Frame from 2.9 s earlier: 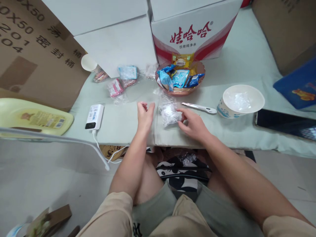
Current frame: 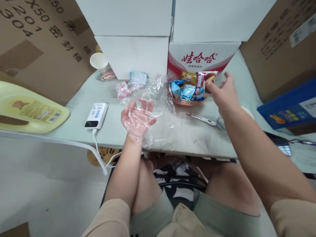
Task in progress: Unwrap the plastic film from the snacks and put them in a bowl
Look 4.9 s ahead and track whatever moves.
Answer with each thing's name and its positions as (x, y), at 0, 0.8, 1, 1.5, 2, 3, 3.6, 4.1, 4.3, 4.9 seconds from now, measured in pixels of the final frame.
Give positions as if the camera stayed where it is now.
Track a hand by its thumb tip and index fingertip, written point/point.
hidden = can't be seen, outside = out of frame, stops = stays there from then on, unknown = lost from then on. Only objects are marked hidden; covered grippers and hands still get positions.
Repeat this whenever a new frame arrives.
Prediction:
clear plastic film: (153, 112) (177, 124) (186, 127) (185, 124) (180, 129) (188, 142) (186, 130) (189, 138) (190, 136) (183, 136)
left hand: (127, 104)/(140, 106) (158, 113)/(153, 110) (163, 119)/(159, 107) (161, 118)/(161, 116) (159, 106)/(155, 110) (169, 103)/(175, 113) (186, 121)/(187, 122) (183, 129)/(181, 127) (179, 133)/(183, 126) (181, 127)/(178, 113)

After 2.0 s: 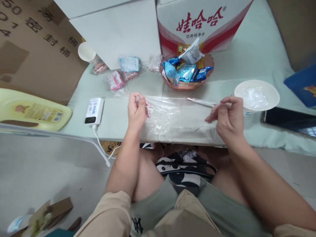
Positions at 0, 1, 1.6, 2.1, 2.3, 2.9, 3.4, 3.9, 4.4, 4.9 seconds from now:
clear plastic film: (173, 118) (184, 132) (182, 118) (185, 127) (187, 126) (178, 126) (183, 118) (181, 114) (187, 107) (187, 115)
left hand: (145, 94)/(144, 100) (158, 89)/(168, 101) (181, 108)/(184, 109) (177, 119)/(176, 115) (171, 123)/(178, 114) (173, 116)/(172, 99) (175, 112)/(175, 108) (174, 116)/(170, 103) (190, 121)/(187, 102) (188, 119)/(183, 108)
right hand: (220, 103)/(219, 103) (182, 117)/(185, 117) (191, 108)/(189, 104) (200, 110)/(195, 112) (202, 109)/(196, 104) (187, 121)/(185, 117) (191, 115)/(188, 115) (191, 117)/(195, 102) (191, 119)/(191, 119) (189, 119)/(193, 116)

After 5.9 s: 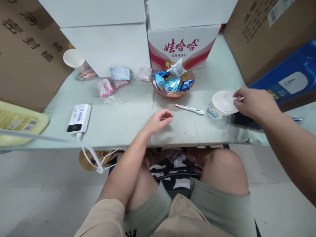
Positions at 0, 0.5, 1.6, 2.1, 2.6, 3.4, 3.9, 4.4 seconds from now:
white paper bowl: (222, 105) (219, 106) (208, 95) stops
black smartphone: (246, 120) (246, 120) (248, 119) (251, 119) (251, 117) (253, 113) stops
left hand: (173, 120)/(172, 119) (175, 121)/(174, 120) (171, 121)/(171, 119) (174, 121)/(173, 120) (172, 121)/(172, 120) (166, 120)/(167, 115) (153, 113)/(153, 107) (130, 96)/(126, 92)
right hand: (236, 100)/(233, 99) (215, 107)/(215, 108) (242, 124)/(241, 113) (254, 127)/(249, 114) unknown

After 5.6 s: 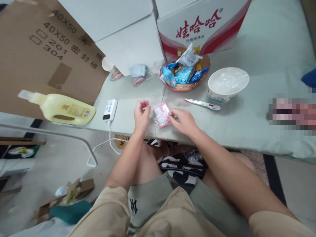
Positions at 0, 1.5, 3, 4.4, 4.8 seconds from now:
white utility knife: (203, 104) (203, 104) (179, 104) (186, 103) (186, 103)
pink wafer packets: (162, 115) (174, 117) (167, 104) (178, 112) (176, 112)
clear plastic film: (161, 118) (174, 116) (169, 104) (178, 111) (176, 111)
left hand: (151, 106)/(150, 103) (172, 112)/(170, 115) (166, 101)/(157, 101) (158, 103)/(158, 103) (156, 111)/(155, 107)
right hand: (170, 117)/(169, 119) (176, 113)/(174, 113) (182, 111)/(182, 109) (200, 110)/(195, 107) (191, 116)/(188, 112)

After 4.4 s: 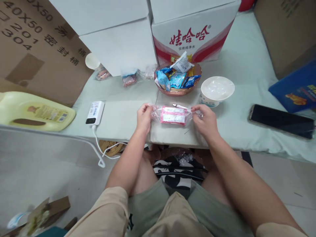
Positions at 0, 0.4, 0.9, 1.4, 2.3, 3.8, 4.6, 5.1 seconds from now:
pink wafer packets: (173, 116) (172, 116) (172, 114) (166, 123) (181, 108) (180, 82) stops
clear plastic film: (172, 115) (170, 115) (169, 113) (162, 136) (166, 122) (163, 121) (161, 120) (165, 120)
left hand: (153, 106)/(153, 107) (151, 115)/(150, 111) (145, 111)/(142, 106) (158, 125)/(153, 128) (167, 107)/(162, 111) (151, 104)/(150, 107) (138, 127)/(135, 119) (139, 112)/(136, 117)
right hand: (195, 114)/(190, 111) (187, 119)/(184, 116) (181, 127)/(178, 128) (174, 131)/(170, 122) (177, 115)/(177, 107) (176, 95)/(170, 75) (181, 135)/(179, 136) (196, 124)/(198, 119)

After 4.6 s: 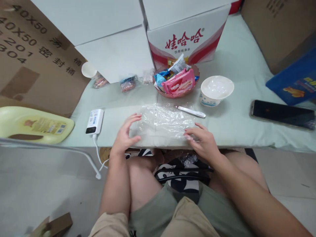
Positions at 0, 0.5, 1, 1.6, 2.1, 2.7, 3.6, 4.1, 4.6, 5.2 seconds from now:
clear plastic film: (164, 122) (169, 123) (170, 126) (175, 140) (170, 126) (176, 128) (173, 124) (175, 127) (173, 121) (180, 115)
left hand: (142, 132)/(138, 124) (141, 116)/(139, 122) (145, 122)/(141, 120) (156, 126)/(156, 114) (166, 125)/(167, 121) (162, 122)/(163, 117) (168, 119)/(168, 117) (161, 116)/(164, 123) (167, 122)/(162, 110) (184, 122)/(183, 111)
right hand: (186, 136)/(184, 138) (201, 124)/(202, 119) (197, 126)/(196, 116) (185, 142)/(182, 123) (177, 120)/(179, 119) (189, 119)/(182, 111) (179, 120)/(178, 118) (192, 115)/(185, 126) (183, 117)/(186, 112) (181, 120)/(181, 120)

